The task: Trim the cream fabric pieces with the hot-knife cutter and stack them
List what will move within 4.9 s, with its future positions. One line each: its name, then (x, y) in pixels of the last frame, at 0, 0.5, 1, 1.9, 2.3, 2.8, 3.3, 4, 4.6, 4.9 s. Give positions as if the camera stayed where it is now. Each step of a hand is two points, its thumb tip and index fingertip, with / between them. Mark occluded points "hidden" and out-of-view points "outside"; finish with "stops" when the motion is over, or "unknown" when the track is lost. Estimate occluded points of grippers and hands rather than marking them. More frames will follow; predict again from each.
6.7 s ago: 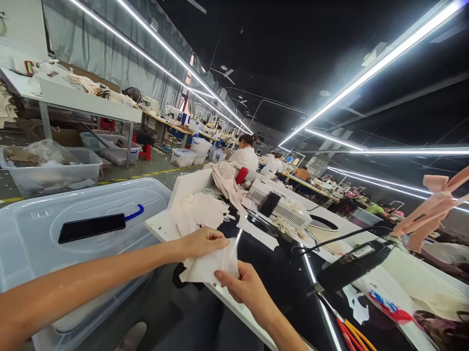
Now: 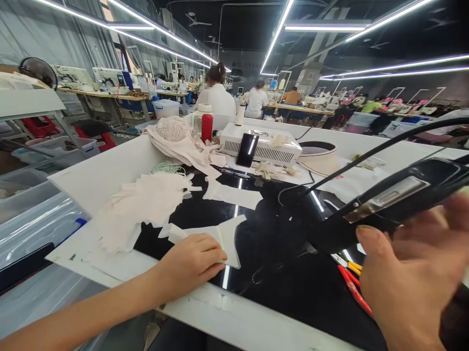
black hot-knife cutter: (385, 203) (362, 192) (333, 220) (323, 236) (320, 237) (314, 238) (309, 238) (314, 239) (310, 235) (310, 235)
left hand: (224, 262)/(226, 263) (238, 271)/(234, 267) (240, 260)/(234, 267) (243, 268)/(242, 273) (242, 266)/(240, 267) (236, 266)/(243, 274) (240, 281)/(241, 272) (236, 281)/(237, 274) (239, 280)/(239, 276) (239, 279)/(240, 275)
right hand: (347, 226)/(435, 191) (303, 195)/(338, 190) (284, 232)/(305, 203) (277, 241)/(301, 214) (276, 242)/(301, 215) (278, 239)/(300, 215) (276, 238)/(299, 214) (282, 232)/(306, 211) (277, 234)/(300, 212) (274, 231)/(296, 212)

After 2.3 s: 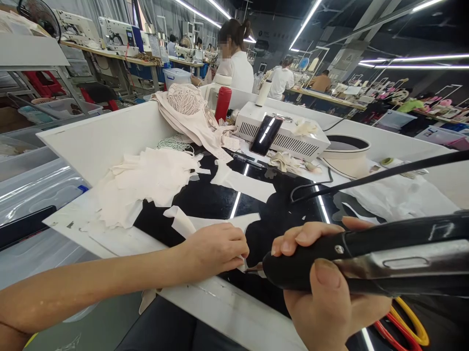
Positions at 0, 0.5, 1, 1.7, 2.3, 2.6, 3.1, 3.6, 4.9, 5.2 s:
cream fabric piece with seam: (218, 229) (218, 230) (218, 231) (216, 232) (216, 233) (216, 233) (217, 232) (215, 239) (205, 256) (206, 257)
black hot-knife cutter: (381, 259) (371, 259) (365, 259) (371, 261) (368, 256) (365, 255) (369, 254) (401, 237) (370, 206) (369, 207)
left hand: (245, 258)/(242, 259) (240, 257)/(245, 266) (241, 273)/(243, 264) (238, 273)/(238, 264) (241, 273)/(241, 267) (241, 272)/(242, 267) (241, 270)/(244, 265) (229, 278)/(234, 269) (245, 254)/(253, 245) (246, 253)/(253, 245)
right hand: (308, 252)/(347, 224) (312, 250)/(346, 223) (310, 248)/(347, 222) (321, 243)/(357, 220) (314, 244)/(349, 219) (307, 238)/(342, 219) (304, 240)/(339, 218) (320, 231)/(357, 209) (316, 203)/(346, 189) (312, 202)/(343, 190)

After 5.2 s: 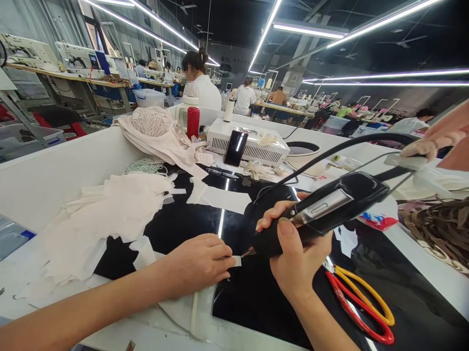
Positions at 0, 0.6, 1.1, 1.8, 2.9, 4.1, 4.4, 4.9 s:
black hot-knife cutter: (318, 214) (330, 221) (325, 215) (321, 216) (302, 215) (314, 223) (313, 227) (313, 227)
left hand: (231, 274)/(237, 264) (231, 272)/(238, 263) (230, 274)/(237, 265) (218, 275)/(224, 269) stops
right hand: (275, 215)/(298, 199) (283, 221)/(304, 203) (283, 215)/(303, 200) (278, 218)/(299, 201) (261, 217)/(282, 200) (270, 218)/(294, 203) (269, 228)/(290, 208) (268, 228)/(291, 209)

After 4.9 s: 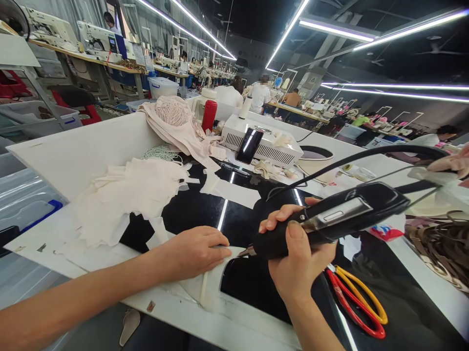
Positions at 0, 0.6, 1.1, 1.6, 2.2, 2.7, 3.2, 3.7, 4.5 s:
cream fabric piece with seam: (198, 269) (198, 269) (197, 265) (196, 261) (197, 257) (196, 255) (195, 255) stops
black hot-knife cutter: (330, 220) (339, 222) (334, 226) (358, 244) (367, 252) (370, 261) (363, 262) (333, 226) (319, 215)
left hand: (226, 258)/(232, 255) (225, 257)/(230, 255) (213, 249)/(232, 245) (198, 256)/(228, 248) (203, 255)/(222, 261) (207, 258)/(222, 261) (224, 310)/(234, 268) (225, 318)/(234, 270) (218, 318)/(234, 271)
right hand: (286, 217)/(309, 204) (296, 217)/(319, 206) (289, 217)/(314, 208) (295, 229)/(327, 221) (292, 237)/(330, 229) (290, 246)/(330, 234) (295, 247)/(329, 233) (281, 222)/(307, 209) (269, 215)/(293, 202)

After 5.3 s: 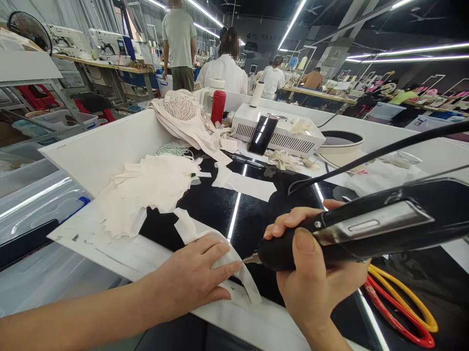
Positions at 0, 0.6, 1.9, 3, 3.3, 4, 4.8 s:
black hot-knife cutter: (363, 226) (359, 224) (315, 200) (423, 241) (411, 243) (399, 250) (365, 228)
left hand: (232, 299)/(240, 264) (231, 306)/(240, 266) (212, 260)/(226, 258) (242, 259)/(249, 269) (252, 267)/(256, 274) (248, 267)/(258, 267) (242, 270)/(252, 268)
right hand: (289, 222)/(327, 205) (293, 220)/(326, 203) (271, 198)/(296, 186) (352, 235)/(377, 217) (336, 238)/(366, 218) (344, 243)/(368, 221) (315, 218)/(345, 203)

